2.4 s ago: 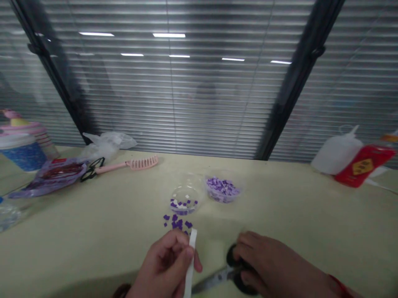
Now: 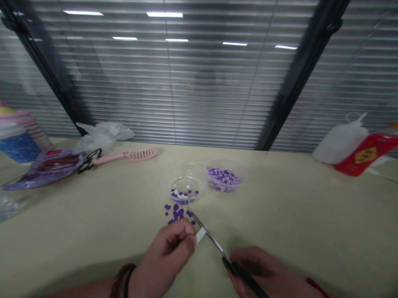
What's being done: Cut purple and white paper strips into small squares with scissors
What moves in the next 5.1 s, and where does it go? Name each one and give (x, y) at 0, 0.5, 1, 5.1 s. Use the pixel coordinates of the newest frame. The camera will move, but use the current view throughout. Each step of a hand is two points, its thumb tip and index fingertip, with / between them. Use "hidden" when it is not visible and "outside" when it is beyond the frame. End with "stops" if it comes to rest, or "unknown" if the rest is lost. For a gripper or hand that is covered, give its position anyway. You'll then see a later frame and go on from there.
white paper strip: (200, 237) (200, 237) (203, 238) (170, 275)
left hand: (201, 231)/(186, 254) (205, 233)/(188, 251) (203, 237)/(193, 253) (194, 218)/(187, 246)
right hand: (223, 287)/(240, 292) (230, 292)/outside (229, 297)/outside (230, 296)/(237, 296)

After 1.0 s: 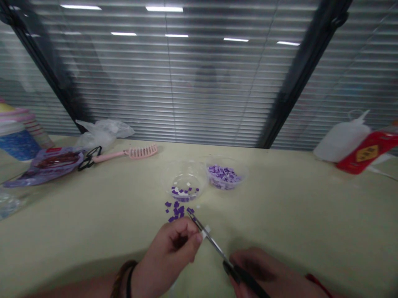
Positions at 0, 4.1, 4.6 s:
white paper strip: (203, 234) (171, 271) outside
left hand: (204, 234)/(194, 249) (194, 215)/(188, 243) (201, 230)/(191, 242)
right hand: (230, 292)/outside (230, 291)/(237, 291) (221, 293)/outside

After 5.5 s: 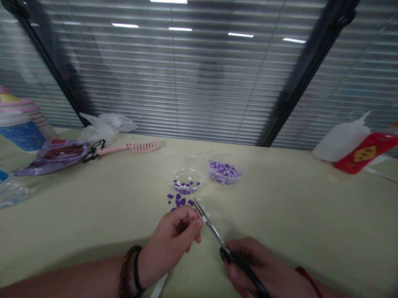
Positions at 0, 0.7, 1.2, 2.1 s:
right hand: (219, 266)/(244, 288) (221, 276)/(239, 278) (220, 274)/(241, 284) (225, 286)/(236, 290)

